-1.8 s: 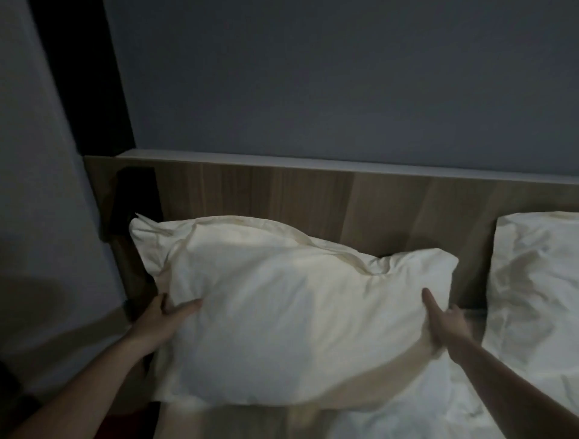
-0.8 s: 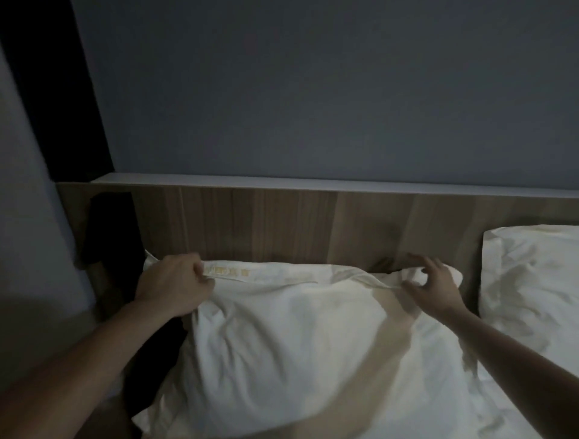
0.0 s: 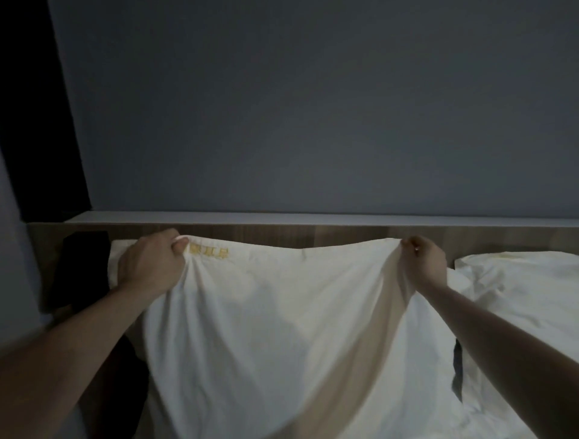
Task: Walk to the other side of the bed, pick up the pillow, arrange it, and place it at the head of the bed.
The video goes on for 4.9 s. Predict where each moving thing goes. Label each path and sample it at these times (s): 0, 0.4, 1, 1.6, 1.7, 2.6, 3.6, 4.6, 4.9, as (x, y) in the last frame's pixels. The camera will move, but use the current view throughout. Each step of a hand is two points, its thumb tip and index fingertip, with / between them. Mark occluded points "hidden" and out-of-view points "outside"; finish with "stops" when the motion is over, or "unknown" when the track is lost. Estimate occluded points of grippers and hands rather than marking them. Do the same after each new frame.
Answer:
white pillow with yellow lettering: (299, 348) (294, 342) (302, 358) (295, 367) (283, 369) (278, 380) (281, 353) (287, 366) (286, 363)
left hand: (182, 238)/(175, 251) (178, 236)/(171, 249) (180, 325)/(144, 321) (155, 318)/(151, 330) (147, 320)/(142, 329) (195, 285)/(179, 266) (179, 255)/(175, 259) (168, 317)/(134, 303) (168, 347)/(150, 352)
right hand: (409, 243)/(403, 251) (401, 247)/(395, 256) (415, 305)/(440, 302) (445, 322)/(434, 339) (431, 327)/(424, 345) (388, 283)/(383, 284) (390, 256)/(394, 261) (406, 305)/(428, 298) (419, 327)/(418, 338)

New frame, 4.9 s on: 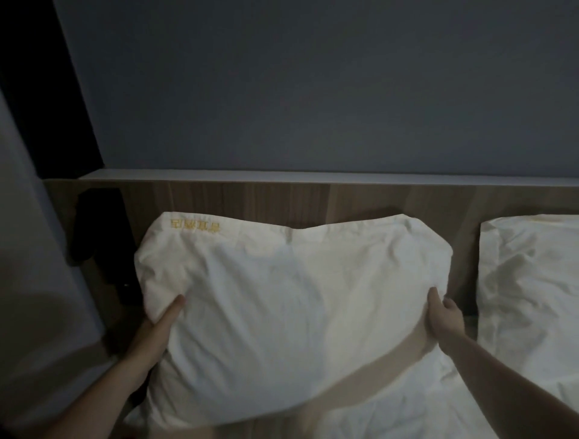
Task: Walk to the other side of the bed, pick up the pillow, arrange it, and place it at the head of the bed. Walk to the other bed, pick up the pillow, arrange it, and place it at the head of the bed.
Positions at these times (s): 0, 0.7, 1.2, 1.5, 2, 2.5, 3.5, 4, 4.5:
white pillow with yellow lettering: (299, 319) (303, 320) (306, 313) (304, 319) (297, 324) (332, 330) stops
left hand: (184, 299)/(169, 303) (163, 264)/(130, 258) (170, 222)/(167, 226) (175, 238)/(154, 222) (213, 293)/(205, 262) (181, 374)/(182, 338) outside outside unknown
right hand: (435, 289)/(433, 301) (430, 244)/(448, 235) (421, 224)/(419, 230) (400, 229)/(408, 220) (376, 264)/(384, 250) (308, 325)/(318, 298) outside outside unknown

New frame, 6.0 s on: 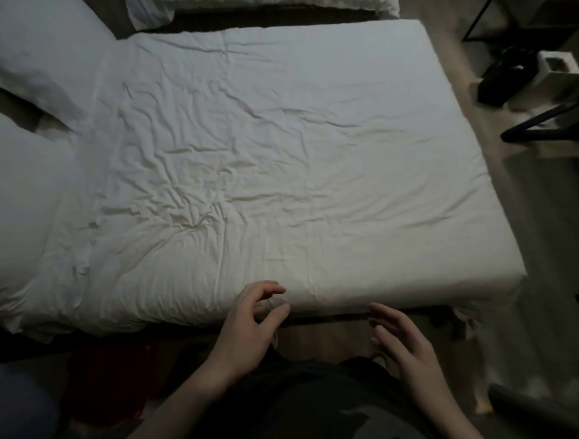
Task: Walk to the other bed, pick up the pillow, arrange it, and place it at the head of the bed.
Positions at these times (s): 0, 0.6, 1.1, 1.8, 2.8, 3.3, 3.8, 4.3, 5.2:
left hand: (285, 306)/(285, 291) (489, 346)/(476, 323) (525, 235)/(513, 227) outside outside outside outside outside outside
right hand: (381, 332)/(371, 304) outside/(561, 311) outside outside outside outside outside outside outside

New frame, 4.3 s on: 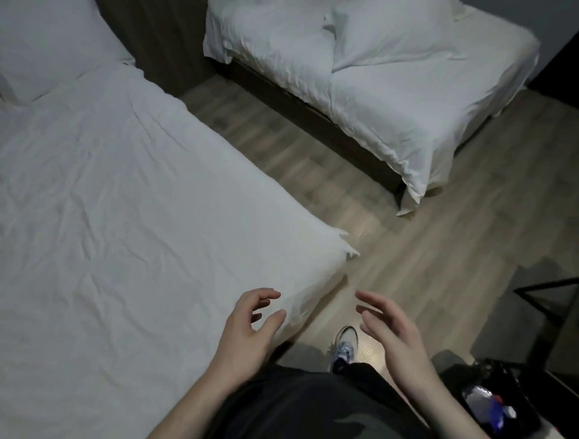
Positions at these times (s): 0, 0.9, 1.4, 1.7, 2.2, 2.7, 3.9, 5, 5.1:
white pillow with yellow lettering: (394, 33) (394, 33) (394, 33) (394, 33) (394, 33) (394, 33) (394, 43) (389, 49) (388, 57)
left hand: (279, 312)/(280, 297) (455, 110)/(455, 101) (496, 74)/(495, 64) (471, 67)/(472, 51) (397, 35)/(393, 34) (373, 8)/(368, 11) (346, 3)/(341, 12) outside (361, 1)/outside
right hand: (363, 316)/(357, 295) (526, 96)/(509, 99) (535, 75)/(528, 64) (500, 59)/(495, 48) (442, 29)/(434, 31) outside/(404, 2) outside outside outside

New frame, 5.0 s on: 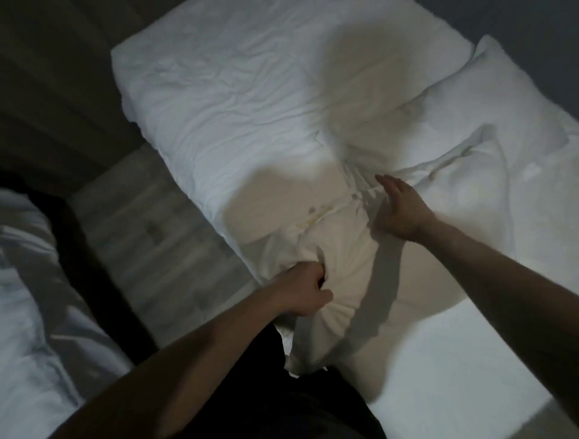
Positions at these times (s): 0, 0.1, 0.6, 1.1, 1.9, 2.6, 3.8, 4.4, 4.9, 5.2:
white pillow with yellow lettering: (398, 249) (395, 249) (396, 259) (405, 274) (299, 300) (149, 266) (75, 138) (65, 72) (107, 90) (110, 94)
left hand: (328, 292)/(321, 292) (317, 304)/(307, 305) (269, 293)/(263, 289) (283, 308)/(283, 295) (136, 340)/(121, 346) outside outside outside outside outside
right hand: (375, 222)/(381, 181) (365, 231)/(360, 195) (350, 275)/(350, 278) (359, 313)/(372, 302) (252, 300)/(265, 302) (53, 258)/(77, 256) (14, 36)/(68, 63) outside outside/(68, 13) (67, 22)/(83, 32)

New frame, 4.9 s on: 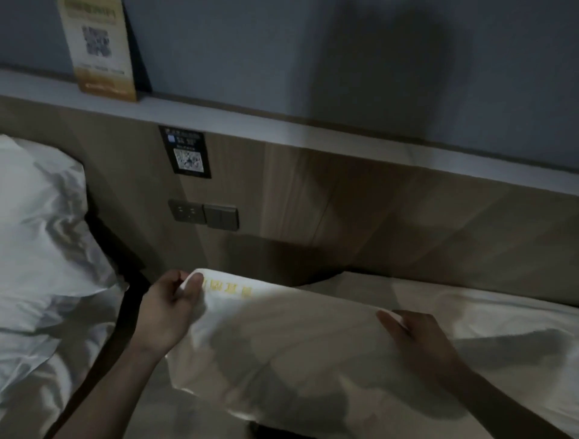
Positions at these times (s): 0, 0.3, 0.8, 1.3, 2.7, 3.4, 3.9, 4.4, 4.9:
white pillow with yellow lettering: (317, 367) (311, 352) (360, 358) (420, 327) (447, 290) (443, 288) (446, 293) (447, 291) (452, 291)
left hand: (200, 275)/(193, 292) (215, 281)/(210, 294) (258, 285)/(249, 301) (297, 216)/(285, 234) (360, 188)/(354, 189) (353, 250)/(332, 245) (345, 246)/(335, 262) (375, 234)/(352, 209) (372, 222)/(366, 226)
right hand: (381, 309)/(391, 337) (364, 308)/(369, 326) (412, 297)/(424, 314) (516, 253)/(530, 275) (539, 223)/(539, 228) outside outside (540, 254)/(542, 248) (576, 244)/(559, 256)

